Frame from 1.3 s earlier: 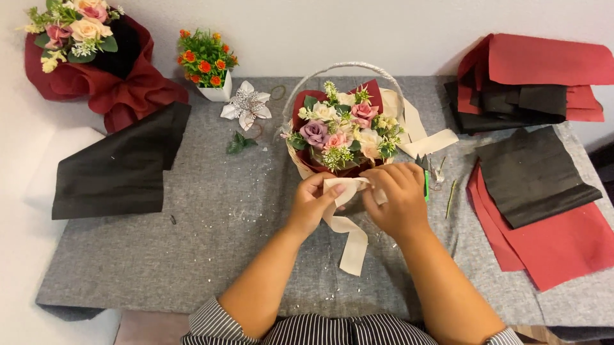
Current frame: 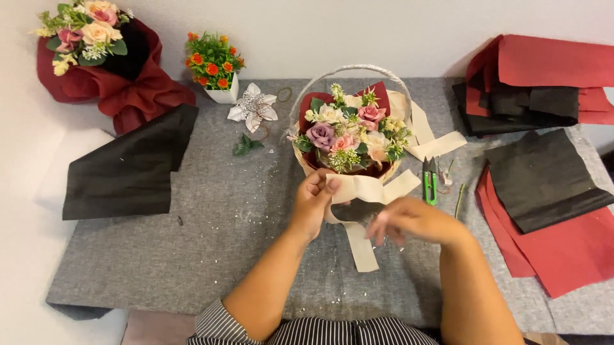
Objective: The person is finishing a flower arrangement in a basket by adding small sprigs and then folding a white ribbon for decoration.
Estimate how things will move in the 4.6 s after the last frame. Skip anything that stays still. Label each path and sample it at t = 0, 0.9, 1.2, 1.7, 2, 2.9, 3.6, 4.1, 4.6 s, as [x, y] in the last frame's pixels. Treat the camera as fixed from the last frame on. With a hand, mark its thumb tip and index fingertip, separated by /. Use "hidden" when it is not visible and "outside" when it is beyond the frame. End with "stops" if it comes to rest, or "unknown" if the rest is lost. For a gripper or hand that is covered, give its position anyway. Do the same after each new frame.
long cream-white ribbon: [351, 194] [361, 193] [362, 194] [360, 197] [364, 198] [358, 193] [357, 195] [359, 194] [364, 196]
left hand: [339, 178]/[341, 176] [363, 203]/[353, 175] [365, 212]/[352, 176] [368, 217]/[360, 185] [362, 197]/[359, 180] [347, 184]/[349, 179] [340, 179]/[345, 183] [356, 185]/[354, 183] [365, 195]/[361, 182]
right hand: [379, 213]/[372, 236] [362, 193]/[367, 185] [368, 188]/[367, 178] [363, 191]/[364, 177] [372, 182]/[372, 170] [357, 201]/[366, 176] [359, 194]/[365, 187] [371, 185]/[370, 183] [366, 186]/[365, 181]

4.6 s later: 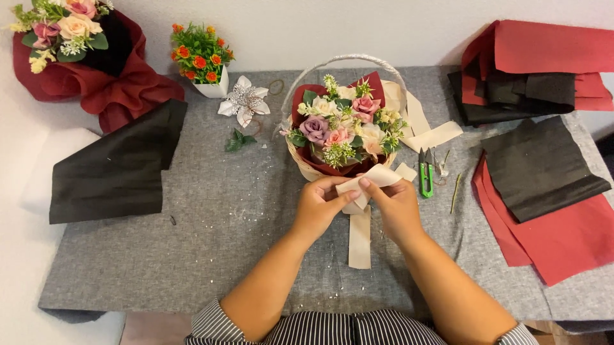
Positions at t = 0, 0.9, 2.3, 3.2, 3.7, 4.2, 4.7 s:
long cream-white ribbon: [360, 192] [353, 191] [346, 210] [358, 203] [355, 209] [353, 203] [358, 205]
left hand: [361, 190]/[356, 177] [346, 179]/[350, 181] [330, 175]/[334, 182] [347, 184]/[350, 186] [350, 187]/[353, 189] [345, 184]/[352, 188] [344, 182]/[349, 186]
right hand: [361, 181]/[360, 176] [357, 191]/[363, 181] [410, 281]/[379, 270] [382, 218]/[383, 201] [358, 233]/[358, 230] [346, 216]/[345, 220] [381, 214]/[378, 230]

